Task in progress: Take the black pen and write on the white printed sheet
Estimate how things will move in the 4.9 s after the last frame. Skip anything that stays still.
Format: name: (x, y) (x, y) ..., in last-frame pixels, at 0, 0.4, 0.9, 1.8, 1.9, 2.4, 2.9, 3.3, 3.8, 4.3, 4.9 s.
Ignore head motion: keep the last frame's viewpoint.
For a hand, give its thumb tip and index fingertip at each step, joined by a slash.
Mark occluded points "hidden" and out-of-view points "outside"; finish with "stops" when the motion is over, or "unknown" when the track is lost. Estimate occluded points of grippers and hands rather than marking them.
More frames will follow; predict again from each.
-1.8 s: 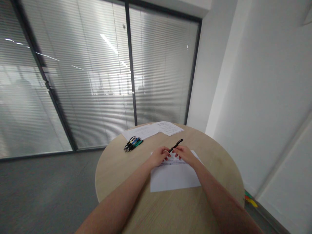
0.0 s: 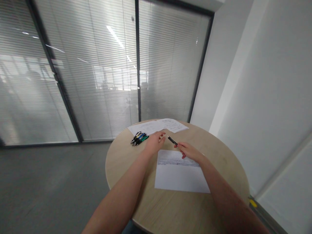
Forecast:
black pen: (173, 141) (175, 148) (174, 147) (178, 148) (178, 147) (176, 146) (176, 145) (176, 146) (176, 146) (177, 148) (174, 150)
left hand: (165, 138)/(166, 135) (174, 149)/(175, 148) (170, 144)/(168, 150) (174, 147)/(171, 154) (173, 147)/(171, 153) (172, 145)/(169, 152) (171, 145)/(169, 152) (172, 146)/(169, 152) (172, 146)/(169, 152) (172, 147)/(170, 153) (173, 152)/(174, 152)
right hand: (177, 146)/(174, 148) (180, 151)/(178, 154) (181, 147)/(182, 153) (183, 142)/(185, 152) (183, 142)/(185, 151) (183, 143)/(182, 147) (182, 144)/(181, 147) (182, 144)/(182, 148) (183, 145)/(182, 147) (183, 144)/(180, 144) (180, 149)/(177, 147)

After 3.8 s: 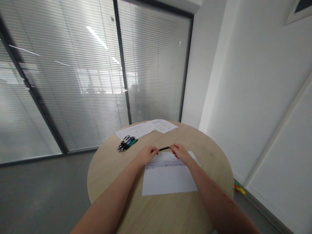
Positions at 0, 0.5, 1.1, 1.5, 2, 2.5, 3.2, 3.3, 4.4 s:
black pen: (164, 148) (165, 150) (162, 153) (162, 153) (161, 154) (161, 153) (161, 153) (160, 153) (156, 150)
left hand: (159, 149)/(158, 156) (160, 150)/(158, 156) (161, 155)/(162, 155) (159, 155)/(161, 156) (159, 156)/(160, 156) (158, 155)/(160, 156) (158, 156)/(160, 156) (158, 155)/(159, 156) (160, 153)/(158, 154)
right hand: (171, 147)/(170, 149) (170, 146)/(169, 146) (168, 151)/(166, 149) (167, 154)/(165, 149) (166, 152)/(166, 156) (166, 154)/(165, 153) (167, 154)/(166, 152) (167, 154)/(165, 151) (170, 153)/(169, 153)

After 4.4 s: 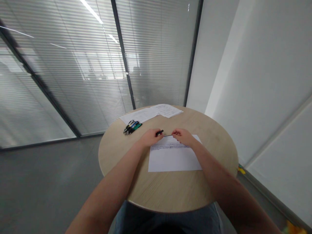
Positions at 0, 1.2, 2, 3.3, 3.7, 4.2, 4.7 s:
black pen: (159, 133) (157, 140) (156, 139) (158, 138) stops
thin pen ink refill: (168, 136) (154, 150) (160, 150) (154, 148) stops
left hand: (163, 136)/(161, 137) (156, 147)/(153, 150) (158, 144)/(153, 147) (157, 142)/(154, 142) stops
right hand: (173, 136)/(172, 136) (178, 136)/(177, 136) (171, 143)/(169, 143) stops

